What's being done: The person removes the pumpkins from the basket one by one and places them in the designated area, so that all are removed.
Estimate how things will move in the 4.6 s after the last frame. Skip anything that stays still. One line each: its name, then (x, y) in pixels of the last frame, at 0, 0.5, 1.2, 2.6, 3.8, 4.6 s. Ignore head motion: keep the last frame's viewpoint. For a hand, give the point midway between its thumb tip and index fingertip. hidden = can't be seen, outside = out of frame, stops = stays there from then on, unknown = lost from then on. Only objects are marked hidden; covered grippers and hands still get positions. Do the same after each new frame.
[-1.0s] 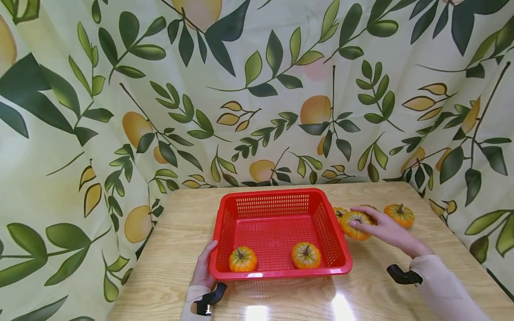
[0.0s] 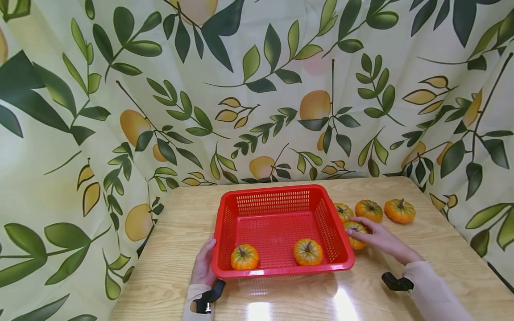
right hand: (353, 227) (352, 231) (353, 233) (355, 234) (361, 218) (327, 203)

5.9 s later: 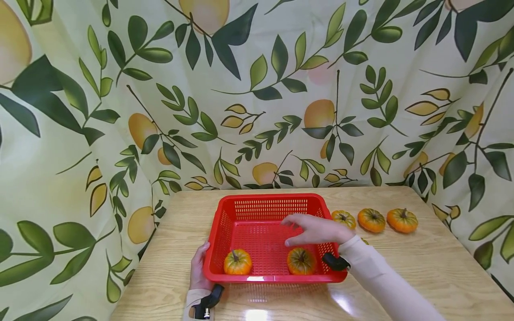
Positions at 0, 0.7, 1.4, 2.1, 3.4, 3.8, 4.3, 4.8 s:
small orange pumpkin: (301, 261) (301, 261) (300, 262) (301, 263) (291, 255) (285, 242) (289, 232) (298, 222)
right hand: (286, 238) (288, 252) (294, 259) (299, 265) (289, 259) (283, 244) (287, 232) (296, 221)

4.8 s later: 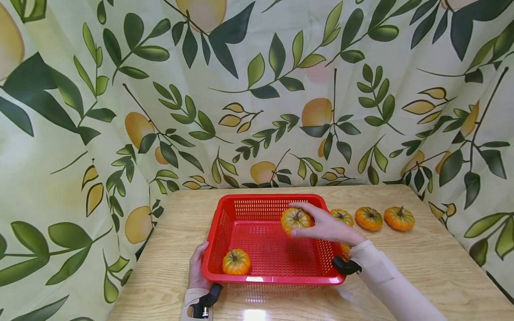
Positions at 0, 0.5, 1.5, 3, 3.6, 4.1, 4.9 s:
small orange pumpkin: (296, 221) (310, 216) (345, 216) (385, 236) (388, 246) stops
right hand: (294, 220) (309, 214) (343, 210) (388, 231) (391, 238) stops

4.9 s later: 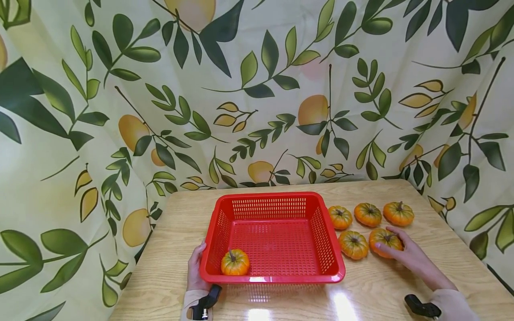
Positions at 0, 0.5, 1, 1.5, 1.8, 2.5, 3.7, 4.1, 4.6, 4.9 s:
right hand: (390, 236) (388, 237) (388, 238) (389, 237) (392, 233) (383, 202) (299, 192) (277, 198) (263, 204) (252, 208)

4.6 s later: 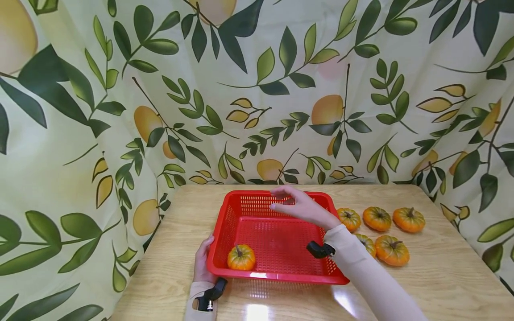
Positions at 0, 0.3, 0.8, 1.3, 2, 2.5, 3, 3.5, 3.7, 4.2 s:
right hand: (273, 202) (262, 205) (241, 222) (235, 239) (233, 258) (236, 263) stops

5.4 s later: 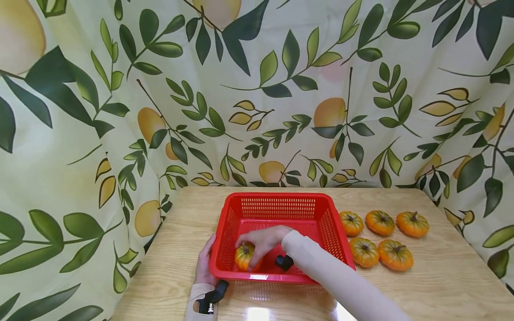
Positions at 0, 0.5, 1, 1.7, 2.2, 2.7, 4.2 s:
small orange pumpkin: (247, 257) (254, 242) (262, 228) (280, 215) (297, 208) (311, 208) (370, 202)
right hand: (245, 263) (250, 248) (256, 233) (275, 216) (291, 206) (305, 205) (366, 198)

